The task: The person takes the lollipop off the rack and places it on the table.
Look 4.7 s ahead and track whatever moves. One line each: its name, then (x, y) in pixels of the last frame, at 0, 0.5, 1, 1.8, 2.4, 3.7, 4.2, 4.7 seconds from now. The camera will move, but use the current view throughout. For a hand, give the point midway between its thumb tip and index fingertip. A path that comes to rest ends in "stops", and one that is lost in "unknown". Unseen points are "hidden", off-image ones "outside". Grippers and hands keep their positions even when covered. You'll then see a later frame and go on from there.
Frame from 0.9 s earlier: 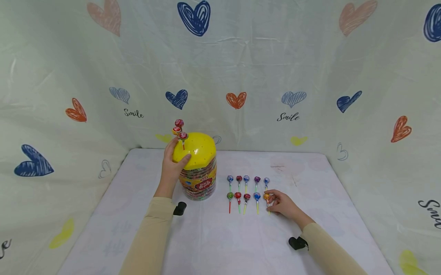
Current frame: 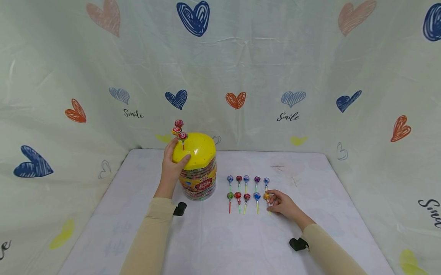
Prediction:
right hand: (265, 202) (267, 202) (266, 202) (267, 203) (265, 188) (197, 143) (183, 142) (182, 144)

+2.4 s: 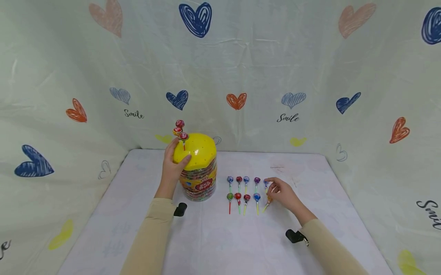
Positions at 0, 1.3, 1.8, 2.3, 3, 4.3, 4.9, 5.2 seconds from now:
green and pink lollipop with red stick: (184, 137) (184, 137) (184, 137) (184, 138) (206, 131) (273, 181) (279, 191) (278, 191)
right hand: (265, 188) (198, 143) (185, 142) (183, 144) (205, 135) (271, 185) (278, 195) (278, 196)

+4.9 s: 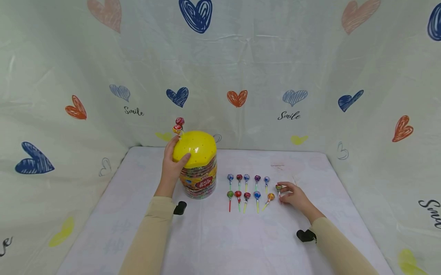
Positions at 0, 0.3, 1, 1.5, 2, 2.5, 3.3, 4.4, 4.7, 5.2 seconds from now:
orange and red lollipop with yellow stick: (178, 129) (178, 129) (178, 129) (178, 129) (178, 129) (178, 129) (177, 129) (242, 141) (258, 155) (278, 173)
right hand: (278, 193) (278, 194) (277, 195) (264, 166) (218, 143) (186, 130) (174, 128) (240, 141) (256, 156) (277, 174)

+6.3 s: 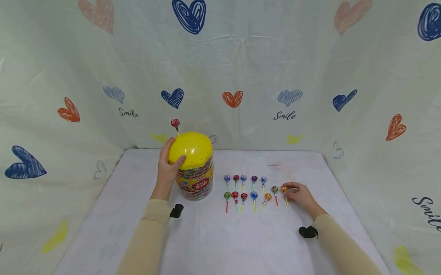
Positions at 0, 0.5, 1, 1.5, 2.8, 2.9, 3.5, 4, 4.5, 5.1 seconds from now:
dark red and pink lollipop: (175, 123) (175, 123) (175, 123) (175, 123) (175, 123) (175, 123) (175, 123) (175, 124) (179, 116) (218, 124)
right hand: (283, 191) (282, 191) (283, 192) (284, 189) (205, 141) (200, 139) (180, 129) (172, 129) (176, 123) (216, 131)

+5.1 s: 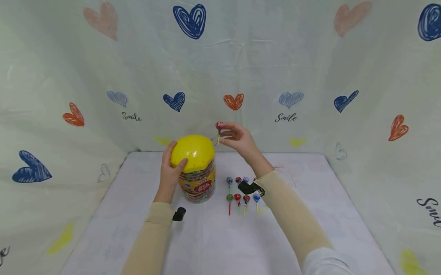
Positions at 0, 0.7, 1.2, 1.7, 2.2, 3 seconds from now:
dark red and pink lollipop: (219, 127) (261, 156) (282, 173) (292, 183) (296, 190) (294, 191)
right hand: (217, 133) (261, 161) (281, 177) (292, 187) (294, 194) (292, 196)

